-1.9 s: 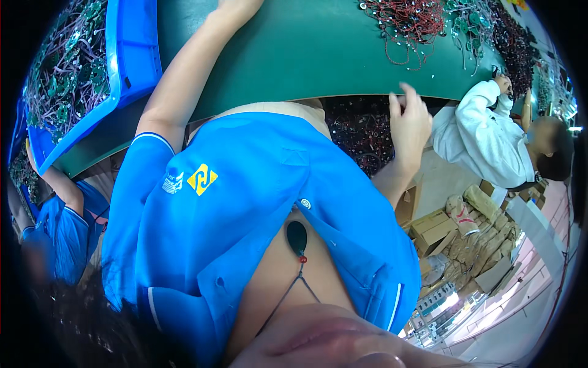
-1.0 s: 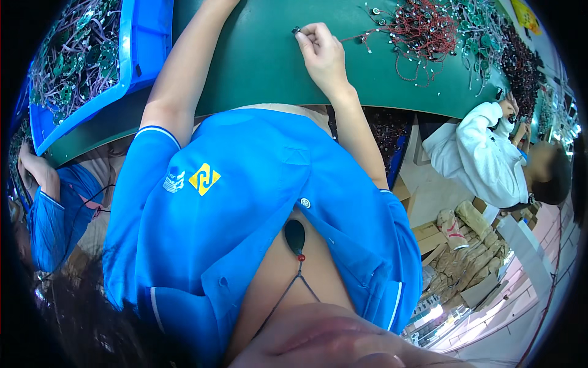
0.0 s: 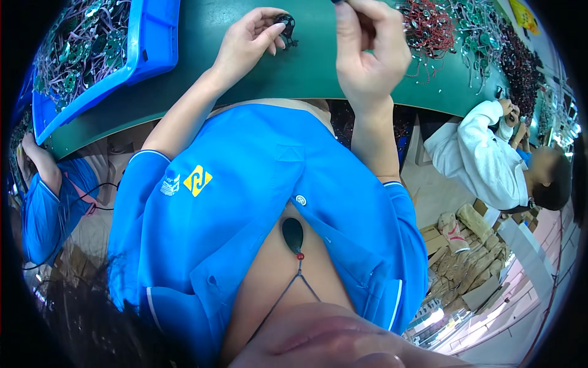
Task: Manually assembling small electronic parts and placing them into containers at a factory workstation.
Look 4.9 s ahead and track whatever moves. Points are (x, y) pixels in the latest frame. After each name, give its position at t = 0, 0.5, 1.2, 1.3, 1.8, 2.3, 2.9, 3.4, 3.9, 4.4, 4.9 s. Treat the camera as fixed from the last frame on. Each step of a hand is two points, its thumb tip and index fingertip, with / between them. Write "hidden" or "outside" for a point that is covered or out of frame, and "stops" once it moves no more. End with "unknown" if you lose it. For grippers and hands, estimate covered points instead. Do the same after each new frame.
small round component with red wire: (337, 2) (332, 3) (293, 32) (293, 33) (294, 35) (291, 37) (286, 40) (284, 43) hidden hidden hidden
small round component with red wire: hidden hidden hidden hidden hidden hidden (340, 47) (340, 47) (340, 47) (336, 43) (305, 36)
left hand: (279, 28)/(285, 17) (282, 26)/(288, 23) (282, 30)/(287, 23) (283, 31)/(288, 24) (288, 39)/(291, 25) (287, 43)/(288, 28) (283, 39)/(284, 30) (286, 44)/(288, 33) outside outside (276, 35)/(292, 20)
right hand: (340, 16)/(338, 13) (324, 16)/(324, 14) (298, 39)/(299, 43) (297, 39)/(299, 42) (297, 42)/(298, 42) (296, 46)/(294, 48) (287, 50)/(292, 53) (288, 55)/(292, 58) (393, 113)/(395, 109) (352, 42)/(351, 32) (308, 44)/(308, 44)

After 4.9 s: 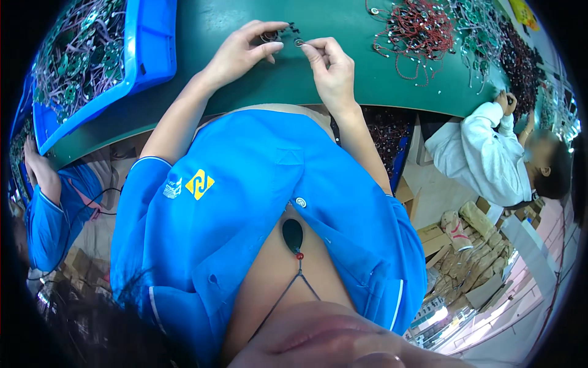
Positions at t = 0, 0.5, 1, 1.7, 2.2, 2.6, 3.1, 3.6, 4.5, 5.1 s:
black plastic housing: (274, 36) (278, 46) (280, 47) (280, 50) (279, 45) (273, 47) (273, 45) (279, 43) hidden hidden
small round component with red wire: (299, 42) (282, 56) (284, 52) (283, 55) (282, 50) (275, 51) (275, 50) (278, 50) hidden hidden
left hand: (271, 42)/(286, 26) (268, 48)/(281, 34) (271, 50)/(282, 38) (278, 59)/(286, 43) (279, 55)/(283, 40) (275, 57)/(279, 42) (272, 49)/(280, 40) (269, 40)/(279, 40) outside (257, 14)/(260, 5)
right hand: (303, 50)/(303, 49) (290, 60)/(292, 62) (288, 59)/(290, 61) (286, 63)/(291, 67) (290, 56)/(295, 57) (284, 60)/(288, 60) (281, 58)/(286, 58) (285, 57)/(289, 55) (382, 90)/(385, 89) (387, 16)/(387, 8)

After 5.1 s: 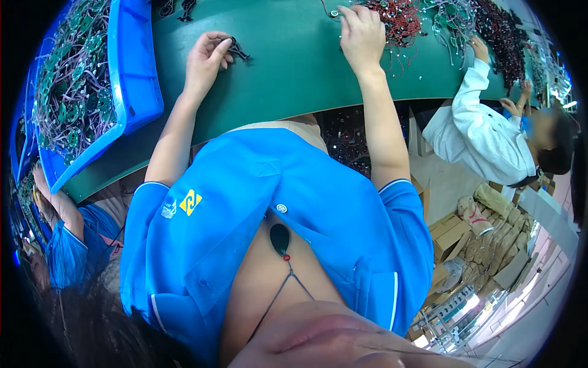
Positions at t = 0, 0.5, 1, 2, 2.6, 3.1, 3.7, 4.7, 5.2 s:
black plastic housing: (234, 48) (248, 57) (255, 52) (253, 59) (249, 60) (252, 64) (252, 65) hidden hidden
small round component with red wire: (334, 14) (327, 22) (256, 56) (257, 63) (252, 65) (255, 67) (256, 67) hidden hidden
left hand: (227, 43)/(228, 33) (244, 56)/(249, 46) (249, 56)/(254, 47) (256, 68)/(258, 55) (243, 61)/(251, 53) (253, 72)/(255, 58) (253, 73)/(253, 61) (268, 82)/(269, 64) (256, 69)/(260, 60)
right hand: (347, 15)/(346, 8) (327, 22)/(333, 21) (262, 59)/(266, 59) (265, 69)/(267, 69) (260, 71)/(261, 71) (262, 75)/(266, 76) (261, 76)/(267, 78) (353, 137)/(358, 133) (355, 53)/(356, 50)

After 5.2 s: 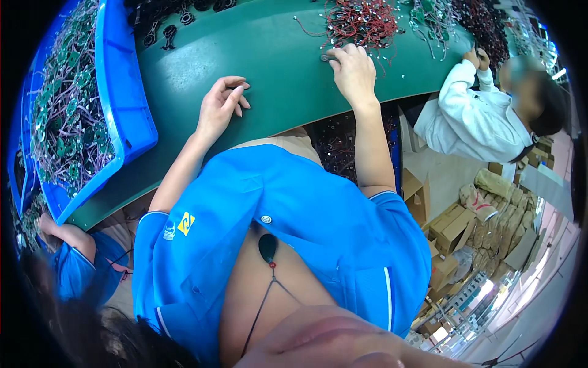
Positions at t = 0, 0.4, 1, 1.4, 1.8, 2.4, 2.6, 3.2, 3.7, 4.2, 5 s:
black plastic housing: (169, 34) (169, 33) (217, 45) (236, 79) (239, 80) (240, 83) (237, 84) (238, 85) (347, 110) hidden hidden
small round component with red wire: (325, 57) (285, 83) (256, 76) (244, 77) (242, 83) (245, 85) (242, 85) (243, 87) (349, 111) hidden hidden
black plastic housing: hidden hidden hidden hidden hidden hidden hidden hidden hidden (179, 24) (242, 71)
small round component with red wire: hidden hidden hidden hidden hidden hidden hidden hidden hidden (340, 43) (247, 65)
left hand: (242, 90)/(245, 81) (181, 36)/(174, 25) (223, 50)/(220, 31) (236, 82)/(239, 68) (235, 82)/(243, 72) (242, 89)/(243, 76) (242, 88)/(243, 76) (243, 89)/(244, 79) (201, 25)/(182, 14) (173, 19)/(170, 15) (236, 73)/(241, 64)
right hand: (336, 61)/(337, 58) (294, 86)/(297, 83) (262, 86)/(263, 86) (251, 85)/(253, 87) (251, 89)/(253, 92) (253, 92)/(258, 94) (251, 90)/(258, 90) (252, 95)/(257, 94) (356, 115)/(361, 114) (342, 50)/(342, 41) (251, 66)/(258, 61)

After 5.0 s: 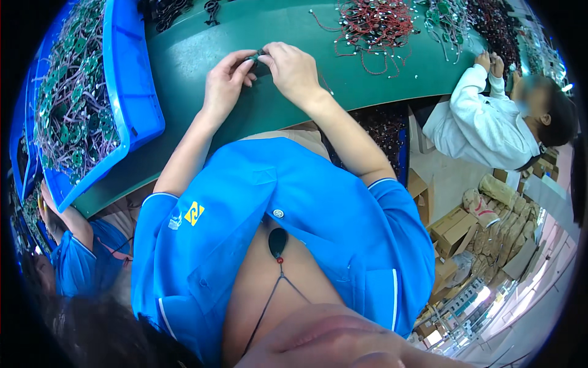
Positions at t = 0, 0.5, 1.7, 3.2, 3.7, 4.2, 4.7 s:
small round component with red wire: (260, 55) (261, 61) (255, 70) hidden hidden hidden hidden
black plastic housing: hidden hidden hidden hidden (186, 25) (260, 69) (253, 75)
small round component with red wire: hidden hidden hidden (365, 52) (323, 56) (270, 68) (256, 77)
left hand: (248, 63)/(254, 54) (247, 68)/(254, 57) (254, 74)/(253, 59) (200, 13)/(197, 7) (193, 28)/(192, 14) (255, 79)/(257, 67) (249, 78)/(257, 67)
right hand: (264, 56)/(271, 52) (269, 70)/(268, 70) (261, 78)/(266, 76) (367, 58)/(369, 52) (310, 56)/(320, 53) (266, 75)/(269, 72) (263, 82)/(265, 84)

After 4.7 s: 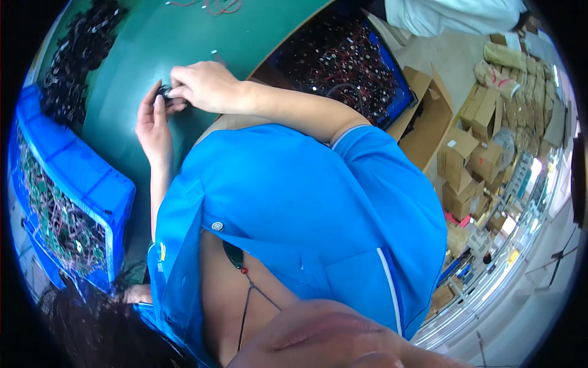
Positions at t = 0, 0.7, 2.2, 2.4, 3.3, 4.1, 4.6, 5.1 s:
black plastic housing: (165, 94) (170, 88) (166, 86) (207, 58) hidden hidden hidden hidden
small round component with red wire: (168, 93) (174, 88) (172, 87) (207, 59) hidden hidden hidden hidden
black plastic housing: hidden hidden hidden hidden (122, 70) (153, 83) (155, 96) (156, 94)
small round component with red wire: hidden hidden hidden hidden hidden outside outside (108, 44)
left hand: (163, 99)/(165, 84) (170, 97)/(166, 83) (170, 88)/(164, 79) (170, 64)/(162, 51) (122, 75)/(120, 67) (152, 93)/(150, 86) (155, 100)/(153, 88) (150, 99)/(148, 86)
right hand: (176, 92)/(181, 92) (181, 95)/(187, 97) (188, 86)/(188, 82) (230, 59)/(231, 55) outside outside outside (98, 27)/(99, 26)

